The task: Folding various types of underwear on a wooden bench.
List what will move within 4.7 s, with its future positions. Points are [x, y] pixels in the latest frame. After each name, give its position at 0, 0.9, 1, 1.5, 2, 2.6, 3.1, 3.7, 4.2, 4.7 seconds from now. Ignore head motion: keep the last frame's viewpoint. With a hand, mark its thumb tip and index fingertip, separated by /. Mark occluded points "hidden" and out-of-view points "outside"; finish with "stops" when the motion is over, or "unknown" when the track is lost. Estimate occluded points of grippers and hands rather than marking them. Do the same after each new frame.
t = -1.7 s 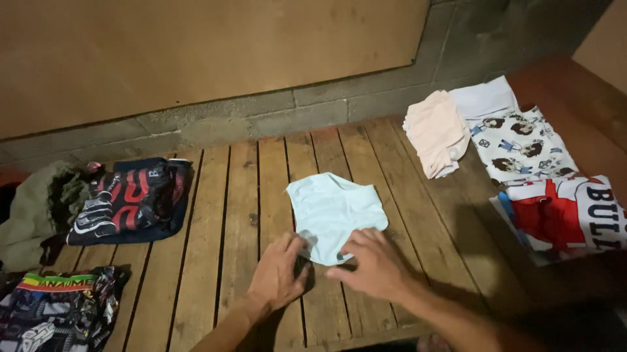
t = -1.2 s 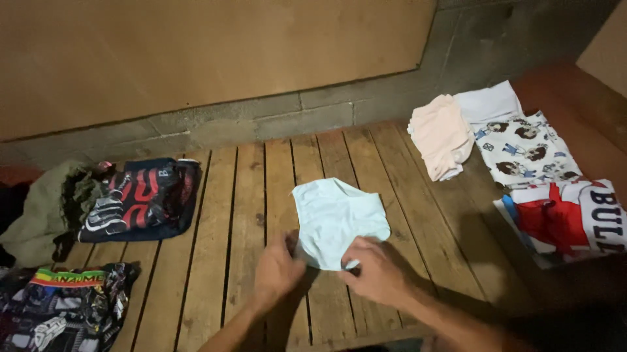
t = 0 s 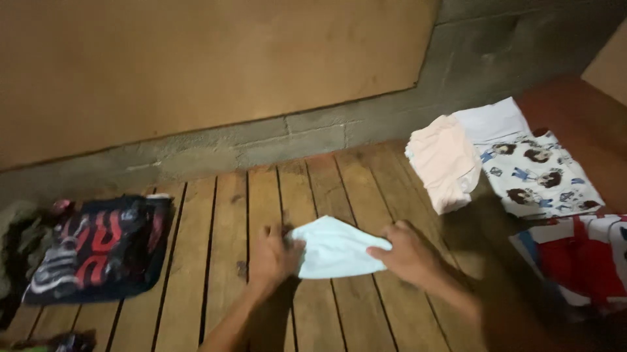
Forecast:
light blue underwear: [336, 249] [460, 147] [472, 149] [459, 153] stops
black boxer briefs with white waistband: hidden hidden hidden hidden hidden outside outside hidden outside [352, 329]
left hand: [298, 237]/[287, 225] [450, 111]/[442, 93] [447, 123]/[437, 101] [459, 139]/[452, 121] [405, 155]/[408, 116] outside outside unknown
right hand: [372, 250]/[383, 237] [446, 184]/[467, 178] [452, 173]/[480, 151] [427, 193]/[454, 166] [416, 185]/[441, 150] outside/[34, 311] outside outside outside [308, 268]/[301, 260]

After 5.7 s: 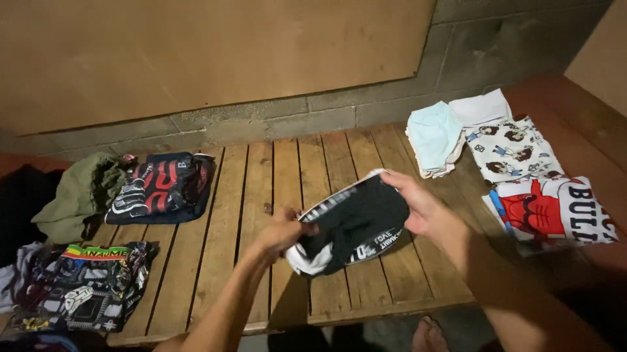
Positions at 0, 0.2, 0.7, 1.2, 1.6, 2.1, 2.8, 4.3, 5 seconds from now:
black boxer briefs with white waistband: [353, 225] [358, 226] [351, 207] [340, 190] [335, 189] [334, 182] [367, 122] [346, 192] [338, 231]
left hand: [318, 233]/[321, 218] [308, 206]/[322, 209] [277, 192]/[290, 194] [252, 153]/[268, 151] [246, 152]/[258, 150] [267, 162]/[267, 152] [288, 150]/[288, 150] [284, 200]/[281, 191] [282, 253]/[280, 238]
right hand: [381, 175]/[369, 178] [374, 176]/[360, 179] [423, 182]/[412, 182] [409, 141]/[405, 142] [422, 150]/[408, 145] [395, 158]/[394, 144] [430, 85]/[425, 89] [380, 108]/[376, 86] [378, 217]/[380, 199]

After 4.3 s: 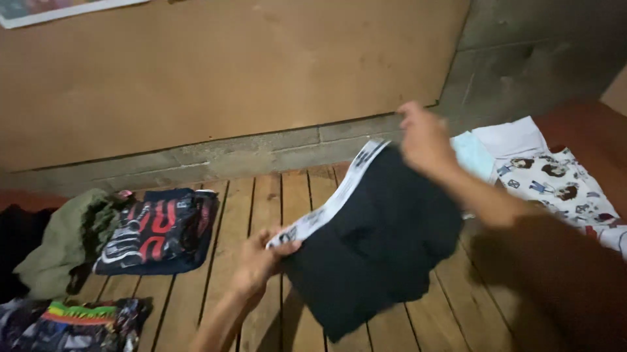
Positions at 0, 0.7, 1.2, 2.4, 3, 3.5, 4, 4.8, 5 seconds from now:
black boxer briefs with white waistband: [370, 240] [358, 277] [361, 267] [362, 235] [365, 243] [363, 251] [363, 255] [368, 240] [369, 242]
left hand: [298, 247]/[293, 235] [294, 303]/[290, 284] [351, 231]/[344, 204] [324, 237]/[323, 222] [317, 199]/[322, 194] [309, 239]/[313, 225] [326, 265]/[313, 262] [345, 228]/[340, 235] [358, 236]/[334, 232]
right hand: [405, 140]/[400, 116] [404, 262]/[404, 240] [387, 303]/[380, 260] [391, 250]/[400, 232] [377, 196]/[380, 193] [396, 273]/[382, 249] [381, 281]/[383, 248] [380, 239]/[384, 244] [384, 246]/[407, 247]

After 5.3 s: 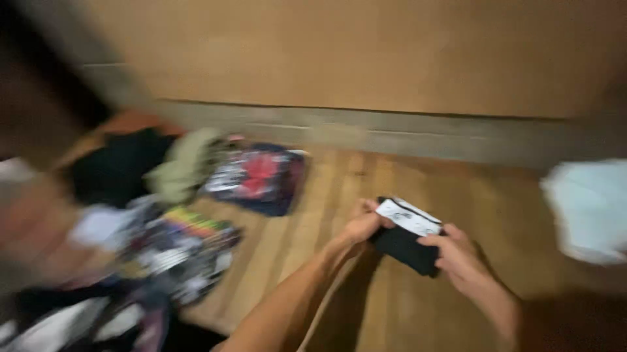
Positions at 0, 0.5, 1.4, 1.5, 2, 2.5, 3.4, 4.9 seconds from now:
black boxer briefs with white waistband: [407, 235] [191, 237] [137, 212] [124, 208] stops
white briefs with black waistband: hidden hidden [79, 347] [79, 347] outside [100, 302] [405, 270] [415, 292]
left hand: [390, 218]/[384, 215] [153, 231]/[143, 212] [120, 204]/[108, 188] [101, 208]/[83, 186] outside [34, 245]/[53, 240] [374, 214]/[395, 218] [396, 263]/[389, 260]
right hand: [420, 242]/[427, 234] [196, 230]/[208, 215] [136, 201]/[155, 198] [123, 204]/[141, 198] outside/[35, 343] [56, 291]/[47, 287] [464, 238]/[473, 230] [504, 283]/[522, 270]

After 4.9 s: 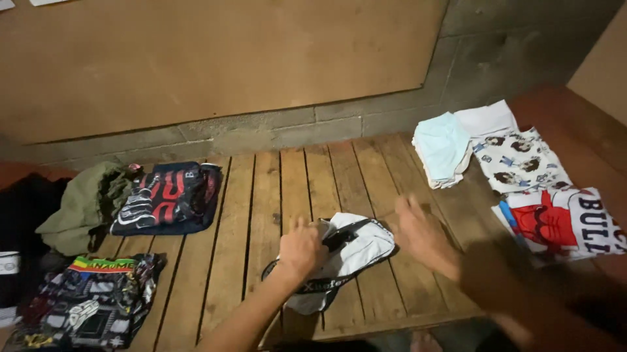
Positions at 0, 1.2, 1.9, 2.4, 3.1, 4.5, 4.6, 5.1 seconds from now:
white briefs with black waistband: [341, 256] [346, 220] [363, 198] [345, 241] [338, 236] [345, 257] [335, 254] [346, 257]
left hand: [314, 236]/[309, 236] [268, 169]/[278, 182] [288, 182]/[291, 182] [322, 241]/[317, 232] [333, 254]/[327, 269] [300, 245]/[291, 222] [276, 236]/[274, 220] [279, 234]/[274, 231]
right hand: [391, 223]/[402, 209] [441, 164]/[433, 170] [432, 139]/[430, 154] [366, 214]/[376, 216] [365, 258]/[373, 267] [364, 227]/[377, 206] [376, 210]/[378, 200] [388, 202]/[388, 201]

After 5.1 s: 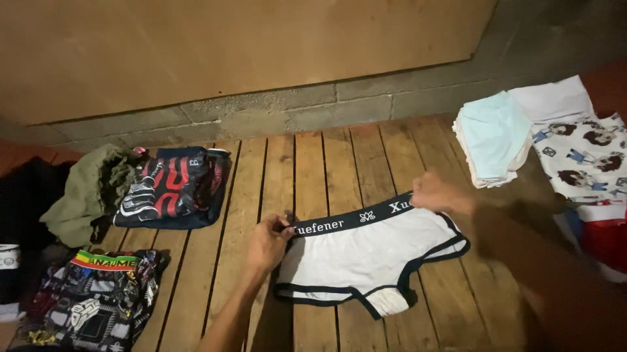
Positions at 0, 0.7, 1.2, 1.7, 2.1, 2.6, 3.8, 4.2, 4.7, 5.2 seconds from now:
white briefs with black waistband: [364, 254] [333, 257] [341, 259] [346, 230] [344, 237] [345, 245] [351, 242] [352, 250] [353, 265] [358, 269]
left hand: [290, 230]/[284, 227] [273, 295]/[274, 288] [278, 336]/[288, 317] [320, 222]/[308, 204] [307, 241]/[304, 223] [307, 258]/[305, 234] [315, 194]/[316, 172] [311, 213]/[317, 205] [320, 255]/[285, 236] [335, 257]/[323, 249]
right hand: [417, 197]/[417, 195] [367, 292]/[351, 239] outside/[339, 300] [361, 235]/[360, 238] [360, 256]/[357, 253] [367, 276]/[380, 253] [364, 193]/[366, 170] [371, 217]/[372, 212] [363, 304]/[364, 294] [366, 290]/[390, 249]

